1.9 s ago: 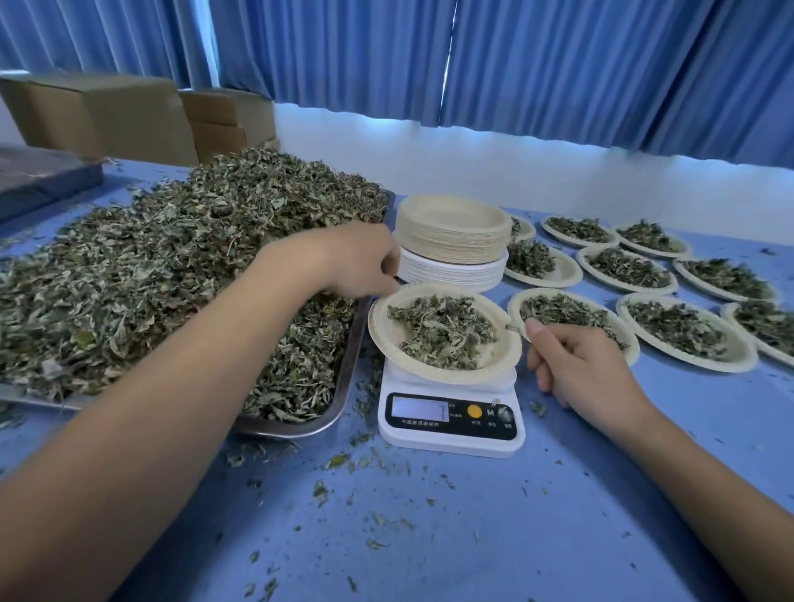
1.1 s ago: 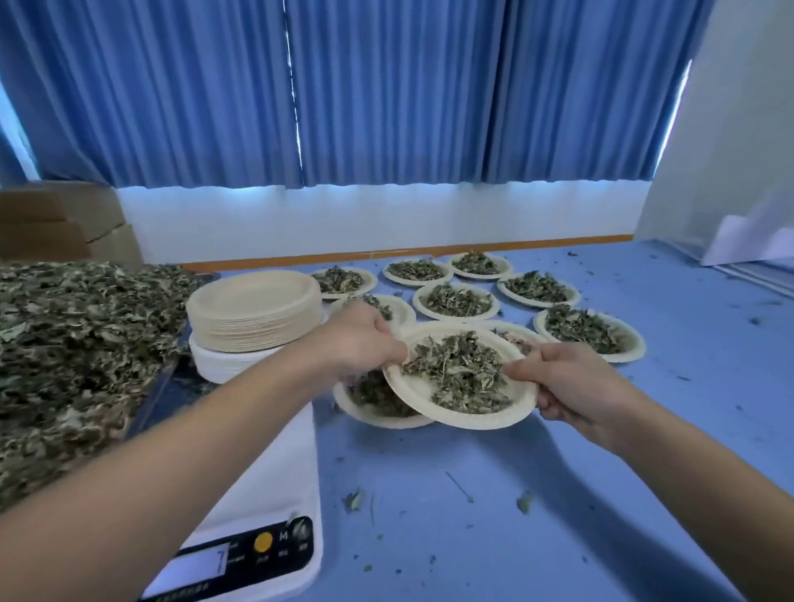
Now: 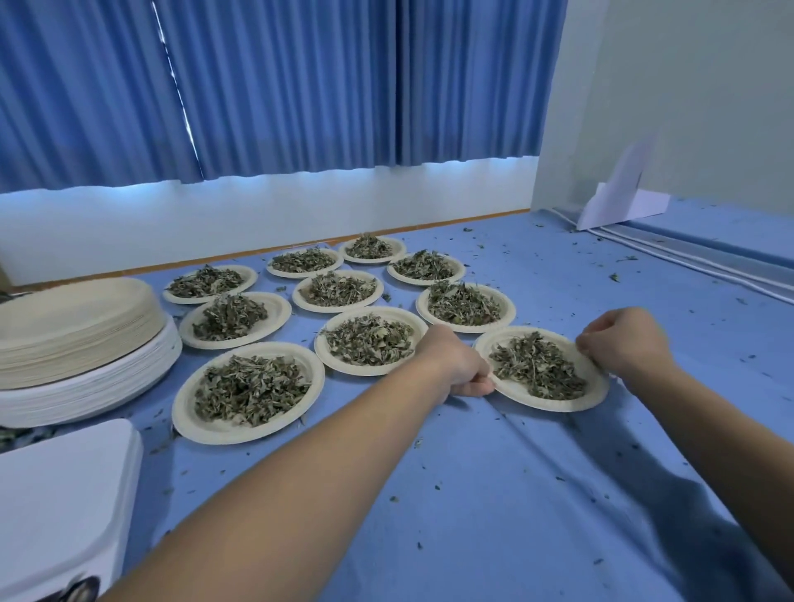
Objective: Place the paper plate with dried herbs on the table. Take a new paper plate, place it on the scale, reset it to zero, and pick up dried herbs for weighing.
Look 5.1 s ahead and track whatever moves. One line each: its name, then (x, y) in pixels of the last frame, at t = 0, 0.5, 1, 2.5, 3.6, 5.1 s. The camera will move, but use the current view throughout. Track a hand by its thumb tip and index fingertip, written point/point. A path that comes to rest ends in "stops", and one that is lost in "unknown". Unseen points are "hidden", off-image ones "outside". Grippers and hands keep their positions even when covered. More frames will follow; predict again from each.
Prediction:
paper plate with dried herbs: (541, 367) (522, 356) stops
beige paper plate: (65, 317) (65, 317) (65, 317) outside outside outside
left hand: (484, 374)/(477, 369) (335, 329)/(346, 344) outside outside outside outside
right hand: (581, 343)/(581, 343) (341, 360)/(345, 371) (167, 455)/(157, 475) (49, 364)/(35, 367) (154, 470)/(202, 495) (155, 468)/(198, 494)

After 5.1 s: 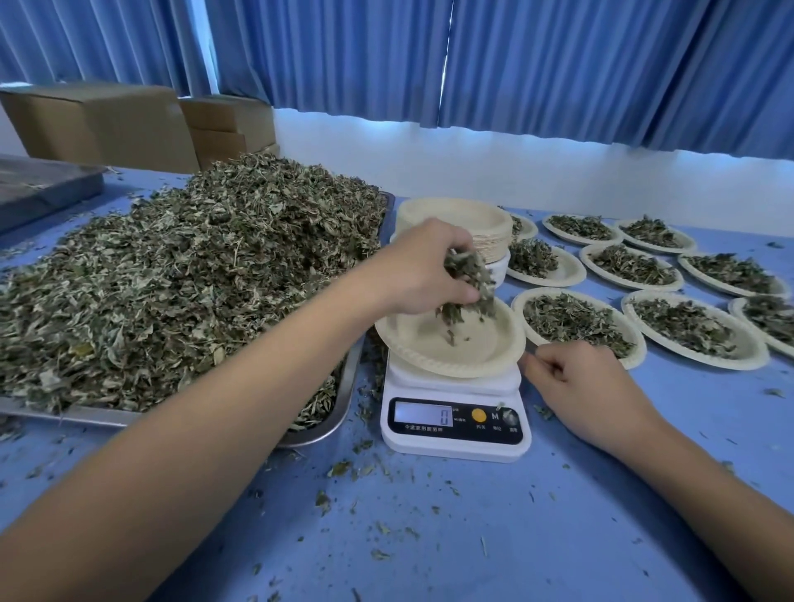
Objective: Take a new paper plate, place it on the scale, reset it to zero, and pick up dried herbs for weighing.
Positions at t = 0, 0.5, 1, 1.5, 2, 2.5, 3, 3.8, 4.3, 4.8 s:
beige paper plate: (452, 333) (452, 333) (452, 333) (452, 333) (452, 333) (452, 333) (452, 333) (492, 344) (667, 356) (768, 305)
handful of dried herbs: (466, 281) (444, 317) (444, 317) (444, 317) hidden hidden hidden hidden hidden hidden
handful of dried herbs: hidden hidden (362, 293) (385, 238) (441, 299) hidden hidden hidden hidden hidden
left hand: (479, 297)/(474, 276) (364, 298)/(364, 259) (332, 327)/(340, 306) (386, 260)/(385, 242) (353, 262)/(365, 246) (335, 327)/(340, 306) (336, 311)/(342, 299) (445, 332)/(433, 306) (594, 336)/(588, 325) (682, 284)/(686, 282)
right hand: (523, 357)/(568, 391) (525, 355)/(566, 390) (520, 356)/(562, 391) (523, 357)/(564, 391) (521, 357)/(565, 391) (520, 357)/(566, 390) (523, 354)/(564, 388) (546, 343)/(567, 366) (732, 371)/(729, 380) outside

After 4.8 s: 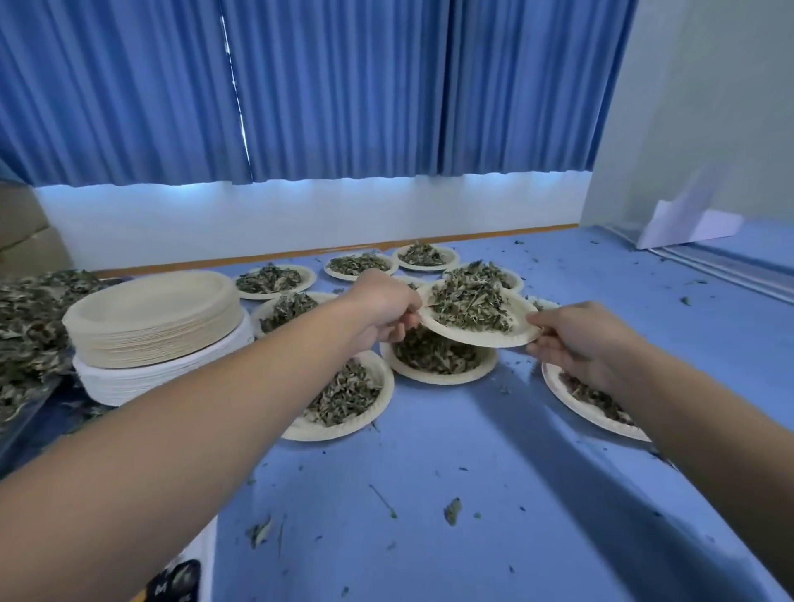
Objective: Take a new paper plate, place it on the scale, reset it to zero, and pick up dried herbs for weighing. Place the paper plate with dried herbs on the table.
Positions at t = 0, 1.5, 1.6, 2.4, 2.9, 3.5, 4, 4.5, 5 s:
beige paper plate: (478, 312) (491, 253) stops
beige paper plate: (151, 303) (151, 303) (151, 303) (151, 303) (160, 301) (156, 298) (141, 290) (78, 397) (128, 465)
left hand: (411, 311)/(413, 308) (450, 231)/(453, 239) (449, 228)/(454, 240) (129, 238)/(135, 256) (130, 325)/(144, 324) (128, 324)/(140, 331) (91, 286)/(124, 284) (35, 488)/(80, 452) outside
right hand: (525, 319)/(534, 324) (523, 258)/(525, 254) (530, 250)/(530, 245) (146, 257)/(150, 266) (162, 321)/(151, 322) (153, 321)/(159, 328) (136, 298)/(135, 294) (108, 460)/(105, 448) (261, 469)/(286, 491)

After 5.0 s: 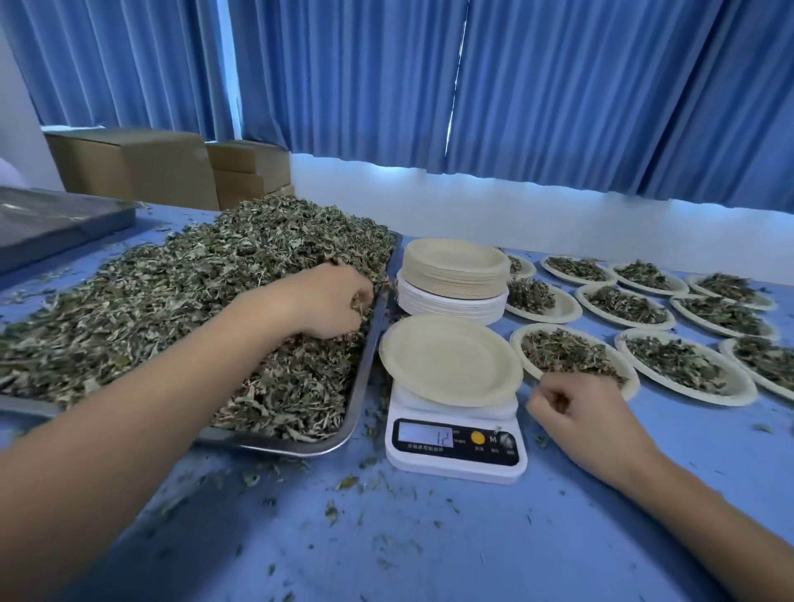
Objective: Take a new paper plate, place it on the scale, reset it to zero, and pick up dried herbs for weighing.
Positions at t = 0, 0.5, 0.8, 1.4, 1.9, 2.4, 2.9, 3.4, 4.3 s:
handful of dried herbs: hidden hidden (349, 301) (433, 348) (439, 353) (439, 353) (439, 353) (439, 353) hidden
handful of dried herbs: hidden hidden hidden hidden hidden hidden (352, 283) (358, 264) (464, 349)
left hand: (358, 312)/(375, 304) (333, 344)/(350, 337) (321, 305)/(342, 291) (436, 334)/(438, 319) (314, 377)/(326, 343) (314, 290)/(341, 263) (338, 292)/(347, 261) (357, 264)/(356, 242) (374, 311)/(381, 300)

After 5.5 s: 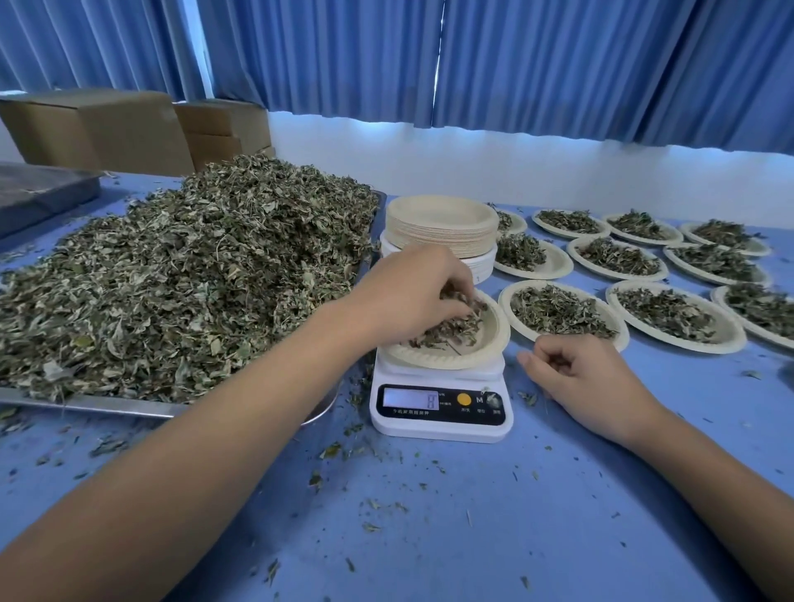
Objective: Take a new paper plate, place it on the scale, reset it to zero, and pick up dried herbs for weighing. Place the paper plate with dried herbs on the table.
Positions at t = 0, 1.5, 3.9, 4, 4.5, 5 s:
beige paper plate: (449, 330) (434, 322) (616, 219) stops
left hand: (470, 307)/(471, 296) (389, 291)/(369, 297) (569, 203)/(577, 203) (564, 200)/(572, 204) (521, 188)/(517, 194) (450, 229)/(454, 231)
right hand: (521, 354)/(560, 384) (523, 326)/(538, 369) (671, 215)/(668, 226) (680, 204)/(666, 220) (529, 196)/(529, 206) (468, 225)/(456, 228)

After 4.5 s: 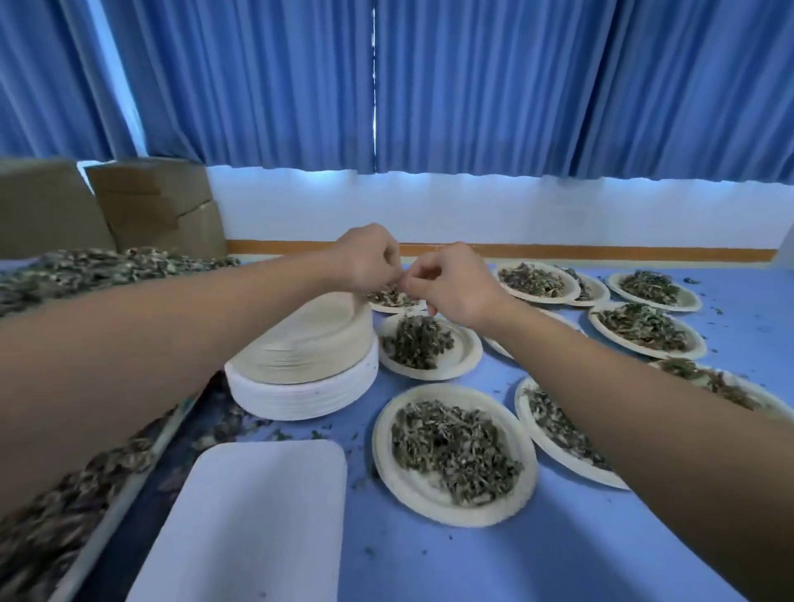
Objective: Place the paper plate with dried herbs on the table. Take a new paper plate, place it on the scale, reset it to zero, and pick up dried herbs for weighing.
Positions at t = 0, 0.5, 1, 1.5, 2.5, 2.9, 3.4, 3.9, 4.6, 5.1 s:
beige paper plate: (310, 320) (307, 310) (310, 313) (307, 314) (274, 372) (276, 492) stops
handful of dried herbs: hidden hidden hidden hidden hidden hidden hidden (128, 409) (115, 337) (230, 490)
left hand: (399, 273)/(393, 282) (286, 350)/(298, 348) (278, 348)/(296, 344) (267, 348)/(266, 352) (190, 487)/(210, 459) (137, 507)/(184, 497) (110, 519)/(174, 401) (83, 463)/(149, 373) (133, 377)/(117, 304) (211, 465)/(222, 419)
right hand: (407, 284)/(408, 297) (309, 345)/(299, 345) (298, 349)/(306, 352) (285, 350)/(306, 345) (315, 438)/(282, 428) (346, 535)/(371, 580) (399, 520)/(434, 563) (395, 533)/(424, 582) (385, 533)/(423, 590) (381, 535)/(423, 592)

